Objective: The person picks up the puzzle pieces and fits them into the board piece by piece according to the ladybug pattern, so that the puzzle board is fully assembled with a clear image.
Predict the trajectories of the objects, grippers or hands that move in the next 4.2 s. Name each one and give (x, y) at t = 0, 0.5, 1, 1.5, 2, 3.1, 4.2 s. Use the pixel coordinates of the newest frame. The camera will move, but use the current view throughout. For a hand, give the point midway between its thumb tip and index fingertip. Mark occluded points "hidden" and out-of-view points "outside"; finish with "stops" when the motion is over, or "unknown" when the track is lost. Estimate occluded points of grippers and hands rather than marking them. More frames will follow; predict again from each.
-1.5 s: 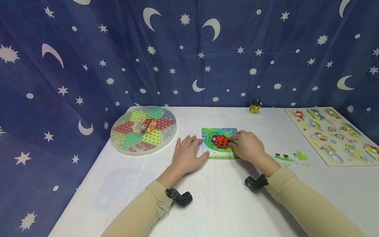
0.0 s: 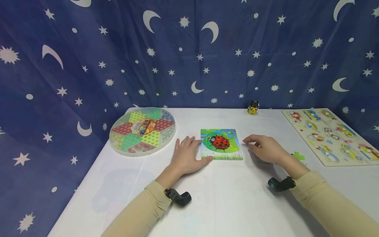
white and dark green corner puzzle piece: hidden (259, 159) (260, 156) (259, 155) (250, 154) (243, 150) (235, 151)
right hand: (245, 144) (254, 151) (259, 158) (257, 157) (246, 155) (239, 150) (231, 151)

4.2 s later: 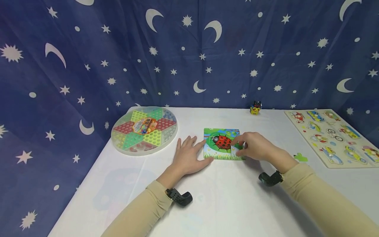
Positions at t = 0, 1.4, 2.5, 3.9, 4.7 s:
white and dark green corner puzzle piece: (237, 151) (220, 151) (213, 151) stops
right hand: (233, 151) (217, 150) (211, 150) (216, 148) (244, 148)

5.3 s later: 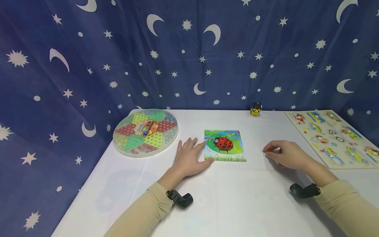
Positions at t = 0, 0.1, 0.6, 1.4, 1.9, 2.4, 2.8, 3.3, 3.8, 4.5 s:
green puzzle piece with black ladybug legs: hidden hidden (281, 161) (275, 159) (271, 158) (271, 159) (257, 157) (249, 157) (244, 155) (240, 154)
right hand: (264, 153) (266, 154) (278, 156) (273, 161) (268, 159) (266, 160) (254, 158) (246, 158) (242, 156) (238, 155)

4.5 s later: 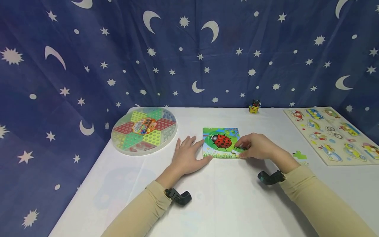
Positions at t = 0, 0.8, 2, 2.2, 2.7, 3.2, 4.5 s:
green puzzle piece with black ladybug legs: (238, 151) (225, 153) stops
right hand: (236, 152) (223, 155) (219, 151) (218, 150) (219, 150) (219, 151) (239, 148)

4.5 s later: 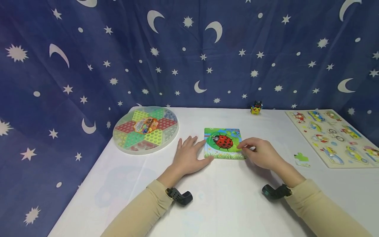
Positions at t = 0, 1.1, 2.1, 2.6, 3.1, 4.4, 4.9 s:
light green corner puzzle piece: (302, 159) hidden (300, 159) (301, 159) (294, 159) (266, 155) (260, 153)
right hand: (240, 149) (272, 148) (299, 156) (299, 161) (288, 161) (261, 157) (254, 155)

